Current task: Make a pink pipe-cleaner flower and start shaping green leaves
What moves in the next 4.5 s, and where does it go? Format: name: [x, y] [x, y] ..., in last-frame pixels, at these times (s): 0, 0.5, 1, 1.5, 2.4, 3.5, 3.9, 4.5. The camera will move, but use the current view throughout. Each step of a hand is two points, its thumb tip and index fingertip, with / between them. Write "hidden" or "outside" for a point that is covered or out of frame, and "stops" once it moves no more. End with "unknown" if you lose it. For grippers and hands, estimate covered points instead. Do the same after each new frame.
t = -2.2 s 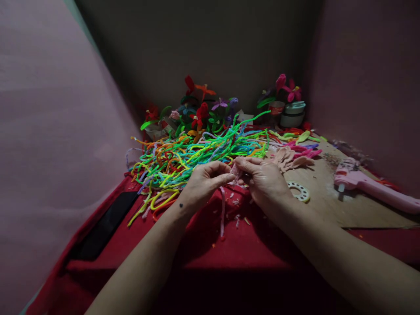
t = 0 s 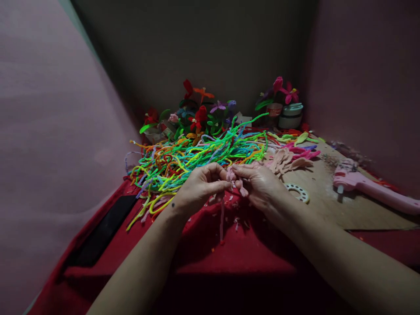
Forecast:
pink pipe-cleaner petal: [232, 177] [229, 178] [230, 173] [230, 173] [223, 163] [227, 165] [228, 164] [230, 171]
left hand: [235, 183]/[228, 182] [230, 190]/[230, 188] [229, 178]/[226, 181] [232, 179]/[233, 181] [222, 170]/[224, 175] [230, 172]/[225, 166] [231, 174]/[231, 171] [231, 175]/[229, 176]
right hand: [230, 168]/[233, 175] [230, 166]/[233, 171] [229, 164]/[231, 174] [226, 167]/[232, 177] [228, 169]/[232, 168] [229, 166]/[229, 169] [229, 166]/[229, 169] [231, 162]/[229, 165]

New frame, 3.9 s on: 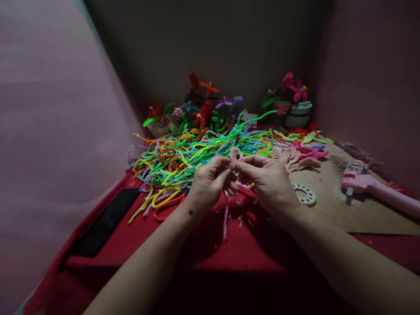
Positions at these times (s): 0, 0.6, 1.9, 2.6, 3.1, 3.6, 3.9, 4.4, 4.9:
pink pipe-cleaner petal: [234, 160] [236, 167] [228, 170] [227, 174] [225, 173] [229, 169] [228, 169] [223, 168] [227, 158]
left hand: [237, 171]/[236, 167] [237, 171]/[234, 172] [232, 168]/[229, 170] [228, 167]/[226, 170] [228, 162]/[225, 167] [231, 165]/[228, 173] [228, 162]/[226, 170] [225, 159]/[220, 167] [222, 170]/[223, 177]
right hand: [235, 162]/[235, 165] [239, 157]/[235, 161] [226, 172]/[222, 185] [226, 175]/[231, 191] [228, 171]/[229, 182] [231, 171]/[229, 183] [225, 176]/[225, 183] [219, 178]/[225, 185] [219, 163]/[221, 172]

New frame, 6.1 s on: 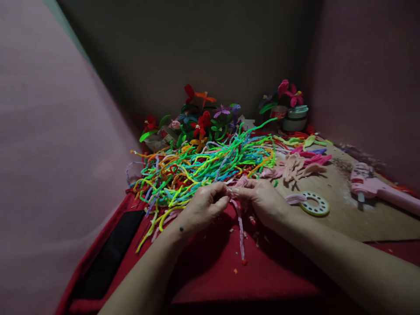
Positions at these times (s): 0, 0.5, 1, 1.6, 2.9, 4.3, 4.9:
left hand: [231, 198]/[231, 203] [233, 201]/[238, 200] [236, 194]/[231, 205] [223, 182]/[235, 191] [235, 194]/[231, 207] [240, 194]/[237, 203] [236, 190]/[237, 199]
right hand: [231, 189]/[239, 196] [233, 190]/[243, 197] [234, 188]/[237, 196] [233, 186]/[237, 195] [239, 178]/[233, 181] [236, 186]/[240, 194] [235, 185]/[234, 191]

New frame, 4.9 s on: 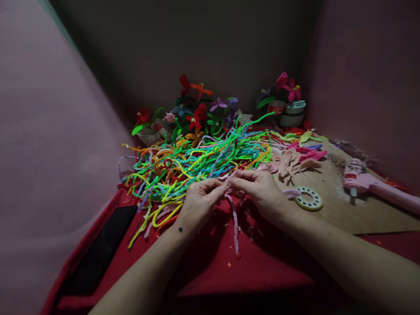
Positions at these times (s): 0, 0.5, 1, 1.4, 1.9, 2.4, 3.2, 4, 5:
left hand: [231, 185]/[232, 194] [226, 182]/[228, 191] [227, 184]/[230, 192] [231, 187]/[236, 198] [229, 185]/[231, 196] [231, 190]/[233, 201] [229, 191]/[228, 196] [224, 182]/[226, 181] [228, 183]/[230, 197]
right hand: [230, 180]/[229, 186] [231, 183]/[229, 181] [230, 183]/[230, 182] [230, 184]/[232, 185] [230, 183]/[230, 187] [229, 187]/[233, 190] [228, 192]/[232, 194] [225, 190]/[230, 191] [227, 187]/[223, 189]

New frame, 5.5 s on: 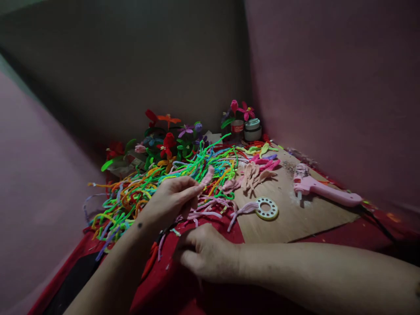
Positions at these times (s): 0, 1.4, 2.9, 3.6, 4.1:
pink pipe-cleaner petal: [207, 179] [228, 180] [227, 186] stops
left hand: [206, 189]/[199, 200] [224, 184]/[219, 193] [219, 187]/[214, 198] [219, 191]/[219, 196] [221, 194]/[221, 196]
right hand: [181, 255]/[177, 266] [176, 276]/[181, 277] [177, 275]/[181, 277] [180, 273]/[185, 283] [180, 272]/[182, 285]

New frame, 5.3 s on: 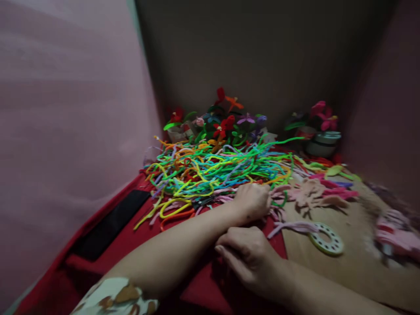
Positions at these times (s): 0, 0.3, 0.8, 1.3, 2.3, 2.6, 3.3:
loose pink pipe cleaner: [240, 217] [240, 217] [240, 217] [239, 251] [249, 212] [247, 212] [244, 232]
left hand: [273, 196]/[268, 196] [273, 196]/[266, 198] [206, 186]/[204, 188] [179, 214]/[185, 211] [176, 207]/[177, 206] [179, 202]/[180, 202] [184, 206]/[180, 208]
right hand: [223, 249]/[222, 258] [225, 248]/[224, 252] [221, 284]/[226, 290] [229, 212]/[225, 215] [239, 186]/[221, 177] [236, 188]/[220, 177] [227, 198]/[220, 201]

